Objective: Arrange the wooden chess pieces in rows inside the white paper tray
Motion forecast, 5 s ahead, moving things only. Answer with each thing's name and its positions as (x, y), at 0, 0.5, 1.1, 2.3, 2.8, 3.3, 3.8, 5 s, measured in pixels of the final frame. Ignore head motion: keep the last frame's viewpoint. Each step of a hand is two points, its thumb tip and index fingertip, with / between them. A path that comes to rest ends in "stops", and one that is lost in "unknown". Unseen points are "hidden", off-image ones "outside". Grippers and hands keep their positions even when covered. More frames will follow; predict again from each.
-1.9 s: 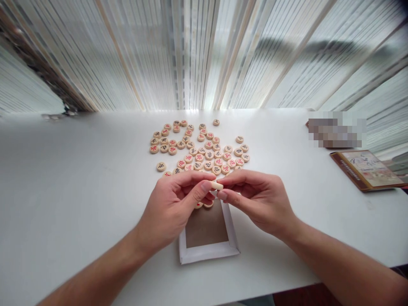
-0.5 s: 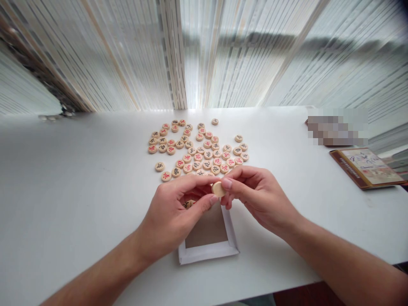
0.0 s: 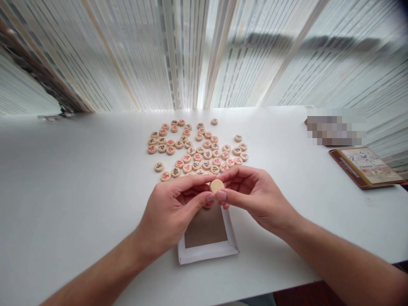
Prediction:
left hand: (218, 194)/(222, 178) (221, 199)/(231, 184) (222, 197)/(225, 183) (221, 200)/(229, 185) (216, 199)/(232, 186) (219, 196)/(224, 180) (217, 191)/(217, 179) (219, 189)/(216, 179)
right hand: (214, 206)/(217, 184) (213, 202)/(222, 193) (216, 196)/(219, 190) (214, 202)/(220, 191) (210, 208)/(219, 196) (216, 193)/(215, 189) (214, 201)/(215, 187) (215, 196)/(211, 185)

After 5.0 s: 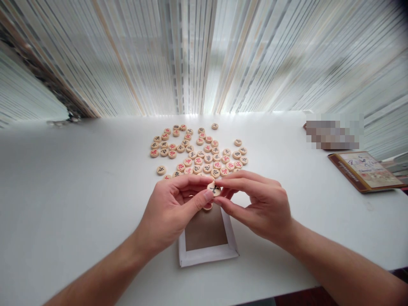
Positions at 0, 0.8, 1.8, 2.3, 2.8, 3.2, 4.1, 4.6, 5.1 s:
wooden chess piece with black 士: (214, 190) (213, 199) (207, 203) stops
left hand: (220, 192)/(216, 183) (200, 176)/(204, 179) (201, 178)/(207, 179) (198, 175)/(202, 177) (185, 165)/(189, 167) (182, 167)/(185, 166) (185, 168)/(188, 169) stops
right hand: (215, 199)/(211, 188) (217, 204)/(212, 200) (211, 206)/(207, 204) (219, 191)/(218, 188) (238, 157)/(237, 164) stops

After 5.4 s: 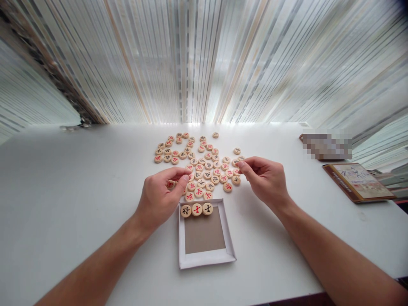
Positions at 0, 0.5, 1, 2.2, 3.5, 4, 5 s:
right hand: (238, 163)/(237, 171) (238, 164)/(236, 172) (237, 164)/(236, 172) (231, 166)/(230, 175) (234, 155)/(232, 164) (234, 156)/(232, 165) (224, 146)/(221, 147)

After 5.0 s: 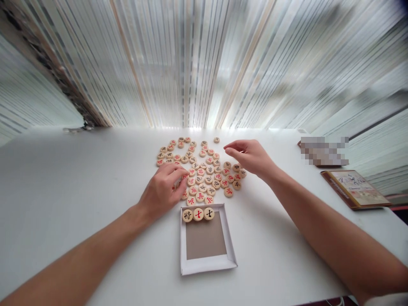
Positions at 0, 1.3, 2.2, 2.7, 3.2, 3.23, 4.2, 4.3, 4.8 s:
wooden chess piece with red 相: (210, 152) (212, 187) (218, 205) (217, 205) (217, 204) (218, 204) (217, 206) (219, 208) (220, 212)
left hand: (184, 177)/(190, 177) (196, 183)/(200, 184) (220, 206)/(223, 206) (218, 207)/(222, 205) (217, 207)/(218, 198) (218, 207)/(219, 198) (219, 214)/(222, 199) (219, 216)/(223, 201) (223, 219)/(227, 207)
right hand: (226, 151)/(223, 152) (211, 191)/(208, 181) (216, 214)/(219, 202) (217, 207)/(218, 204) (220, 200)/(216, 194) (220, 200)/(216, 194) (215, 221)/(211, 199) (216, 227)/(214, 204) (217, 214)/(218, 212)

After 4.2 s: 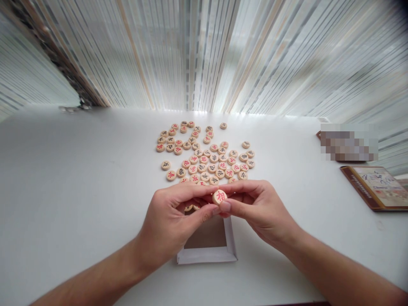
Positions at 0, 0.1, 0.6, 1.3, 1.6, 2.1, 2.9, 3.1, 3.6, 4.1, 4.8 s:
left hand: (221, 207)/(225, 190) (220, 209)/(227, 193) (226, 212)/(231, 200) (226, 216)/(230, 204) (226, 209)/(229, 201) (219, 205)/(227, 198) (223, 205)/(224, 188) (222, 202)/(221, 191) (222, 203)/(222, 187) (221, 205)/(219, 189) (221, 201)/(220, 186)
right hand: (217, 214)/(213, 189) (217, 221)/(216, 196) (219, 206)/(221, 204) (219, 216)/(221, 205) (220, 207)/(215, 203) (213, 218)/(216, 200) (219, 206)/(216, 183) stops

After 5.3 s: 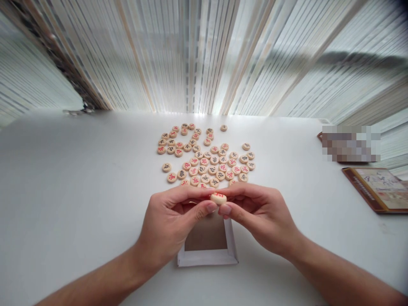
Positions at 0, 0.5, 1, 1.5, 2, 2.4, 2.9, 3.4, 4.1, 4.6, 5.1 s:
wooden chess piece with red 相: (219, 198) (220, 203) (219, 203) (225, 210) (222, 208) (224, 211) (222, 206) stops
left hand: (220, 205)/(218, 193) (222, 215)/(222, 191) (223, 215)/(226, 195) (223, 218)/(235, 200) (223, 220)/(232, 200) (228, 223)/(242, 202) (221, 217)/(229, 201) (210, 209)/(225, 206) (208, 204)/(215, 200) (195, 186)/(201, 185) (194, 187)/(201, 185)
right hand: (217, 212)/(215, 198) (219, 208)/(225, 223) (218, 219)/(217, 208) (216, 233)/(223, 214) (224, 207)/(221, 213) (219, 217)/(225, 220) (221, 225)/(218, 210) (217, 217)/(216, 200) (225, 214)/(222, 212) (226, 214)/(224, 215) (224, 210)/(222, 210)

